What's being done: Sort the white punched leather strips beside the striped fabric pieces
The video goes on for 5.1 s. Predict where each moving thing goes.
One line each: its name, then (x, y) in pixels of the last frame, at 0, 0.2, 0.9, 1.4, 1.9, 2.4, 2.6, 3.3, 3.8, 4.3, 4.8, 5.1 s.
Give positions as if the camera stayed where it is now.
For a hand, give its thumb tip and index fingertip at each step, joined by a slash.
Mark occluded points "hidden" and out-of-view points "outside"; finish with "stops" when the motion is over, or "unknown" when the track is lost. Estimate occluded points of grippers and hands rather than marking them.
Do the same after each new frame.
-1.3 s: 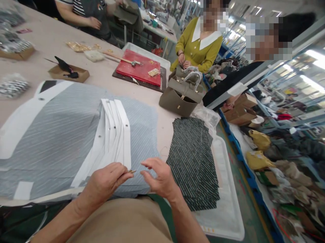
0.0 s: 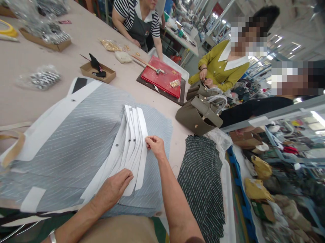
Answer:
striped fabric piece with white strip: (154, 157) (154, 157) (154, 157) (155, 155) (182, 178) (179, 173) (173, 171) (194, 184) (202, 188) stops
striped fabric piece with white strip: hidden hidden hidden hidden (176, 191) (173, 190) (168, 181) (161, 170) stops
long strip of double-sided tape: hidden hidden hidden hidden hidden hidden hidden hidden (94, 216) (86, 205) (78, 198) (76, 198)
left hand: (133, 177)/(132, 182) (132, 177)/(132, 182) (134, 180)/(131, 184) (136, 181)/(132, 183) (138, 183)/(133, 182) (183, 216)/(181, 223) (174, 211)/(172, 218) (148, 189)/(142, 192) (156, 208)/(140, 208) (146, 192)/(142, 197) (137, 179)/(133, 184) (136, 179)/(135, 181)
right hand: (146, 138)/(146, 139) (145, 139)/(149, 137) (144, 154)/(151, 142) (145, 161)/(151, 144) (196, 179)/(194, 167) (187, 181)/(187, 167) (179, 180)/(179, 166) (216, 198)/(221, 192) (162, 209)/(158, 202) (151, 192)/(147, 194) (157, 151)/(156, 152) (153, 151)/(156, 149)

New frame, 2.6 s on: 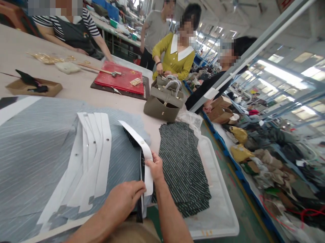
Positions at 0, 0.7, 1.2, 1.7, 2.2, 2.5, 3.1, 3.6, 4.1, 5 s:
striped fabric piece with white strip: (144, 159) (174, 165) (178, 164) (178, 164) (178, 164) (178, 164) (178, 164) hidden hidden hidden
striped fabric piece with white strip: (137, 169) (130, 162) (130, 162) (130, 162) (130, 162) (130, 162) (130, 165) (171, 162) (176, 161) (176, 161)
long strip of double-sided tape: hidden hidden (20, 220) (17, 218) (17, 220) (14, 221) (20, 221) (25, 225) (20, 229) outside
left hand: (143, 190)/(143, 198) (109, 180)/(107, 187) (111, 190)/(100, 200) (103, 182)/(103, 189) (100, 178)/(98, 185) (99, 178)/(100, 181) (103, 178)/(101, 187) (111, 187)/(100, 199) (112, 192)/(100, 200) (94, 176)/(97, 181)
right hand: (146, 162)/(146, 151) (191, 167)/(195, 161) (117, 189)/(110, 184) (110, 181)/(106, 185) (124, 146)/(125, 148) (121, 149)/(126, 146) (120, 160)/(125, 146) (182, 155)/(184, 146) (117, 188)/(113, 186) (107, 137)/(110, 139)

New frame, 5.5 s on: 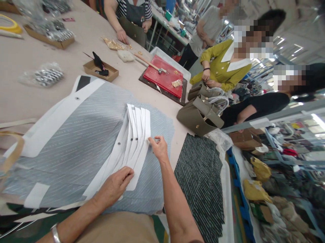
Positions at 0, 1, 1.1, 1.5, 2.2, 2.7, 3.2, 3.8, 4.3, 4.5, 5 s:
striped fabric piece with white strip: (155, 157) (190, 173) (192, 178) (199, 183) (199, 183) (199, 183) (199, 183) hidden hidden hidden hidden
striped fabric piece with white strip: hidden (155, 156) (155, 156) (155, 156) (155, 156) (155, 156) (155, 156) (185, 165) (199, 186) stops
long strip of double-sided tape: (63, 207) (75, 219) (76, 221) (82, 227) (65, 211) (67, 204) (68, 206) (77, 214) (82, 214) (78, 214) (60, 214)
left hand: (134, 174)/(133, 180) (141, 189)/(139, 185) (145, 190)/(140, 191) (151, 196)/(143, 198) (135, 181)/(136, 184) (135, 177)/(133, 182) (136, 178)/(134, 182) (139, 182)/(132, 189) (153, 201)/(139, 202) (151, 201)/(138, 202) (138, 183)/(137, 187)
right hand: (147, 139)/(153, 137) (207, 174)/(206, 167) (213, 181)/(214, 174) (165, 193)/(162, 186) (147, 158)/(145, 159) (147, 139)/(148, 140) (145, 149)/(151, 141) (191, 159)/(190, 152) (186, 185)/(183, 179) (153, 200)/(149, 197) (146, 171)/(142, 172)

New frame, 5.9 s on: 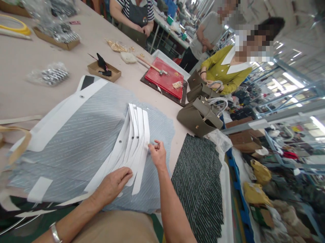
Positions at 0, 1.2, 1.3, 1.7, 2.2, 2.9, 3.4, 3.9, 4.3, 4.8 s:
striped fabric piece with white strip: hidden (154, 157) (154, 157) (154, 157) (154, 157) (153, 156) (155, 158) (191, 178) (197, 186) (197, 186)
long strip of double-sided tape: (66, 201) (83, 207) (82, 206) (68, 205) (64, 201) (62, 200) (62, 209) (88, 209) (80, 198) (75, 194)
left hand: (132, 174)/(131, 179) (151, 194)/(142, 194) (152, 196)/(140, 195) (142, 188)/(139, 188) (133, 174)/(129, 180) (130, 174)/(127, 180) (132, 176)/(126, 181) (146, 197)/(131, 199) (152, 204)/(136, 201) (137, 185)/(133, 190)
right hand: (147, 144)/(153, 141) (196, 182)/(194, 175) (176, 188)/(173, 180) (145, 186)/(141, 188) (151, 139)/(150, 140) (141, 144)/(151, 135) (161, 151)/(160, 140) (212, 180)/(214, 173) (156, 198)/(153, 191) (143, 183)/(138, 184)

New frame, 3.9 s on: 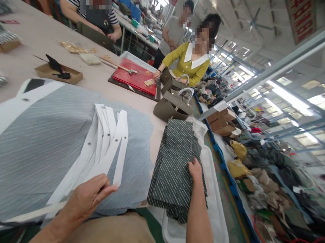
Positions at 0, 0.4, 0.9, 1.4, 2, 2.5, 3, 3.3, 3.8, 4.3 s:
striped fabric piece with white strip: (133, 159) (133, 159) (133, 159) (133, 159) (133, 159) (136, 153) (176, 169) stops
long strip of double-sided tape: (41, 213) (24, 201) (19, 201) (12, 213) (14, 215) (19, 221) (31, 206) (31, 201) (3, 216) (6, 214)
left hand: (117, 186)/(103, 194) (122, 190)/(107, 194) (105, 178)/(104, 184) (101, 171)/(104, 175) (101, 171)/(103, 176) (104, 174)/(107, 174) (116, 177)/(113, 182) (120, 179)/(110, 185) (104, 170)/(106, 175) (100, 170)/(100, 176)
right hand: (189, 160)/(191, 154) (126, 184)/(122, 178) (112, 174)/(107, 176) (125, 135)/(126, 138) (125, 145)/(132, 137) (134, 148)/(138, 136) (192, 162)/(195, 156) (136, 172)/(133, 167) (112, 167)/(108, 170) (114, 137)/(116, 140)

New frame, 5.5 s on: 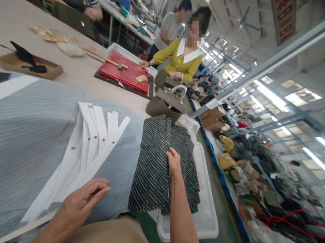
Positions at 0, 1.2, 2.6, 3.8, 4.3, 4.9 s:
striped fabric piece with white strip: hidden (125, 167) (125, 167) (169, 169) (173, 166) (173, 166)
long strip of double-sided tape: (36, 224) outside outside (12, 234) outside outside
left hand: (110, 190)/(109, 191) (108, 183)/(102, 192) (93, 179)/(94, 185) (113, 187)/(104, 195) (109, 188)/(102, 190) (89, 176)/(91, 179)
right hand: (168, 151)/(165, 147) (183, 162)/(185, 158) (114, 147)/(115, 147) (183, 159)/(187, 155) (111, 185)/(108, 189) (117, 141)/(118, 142)

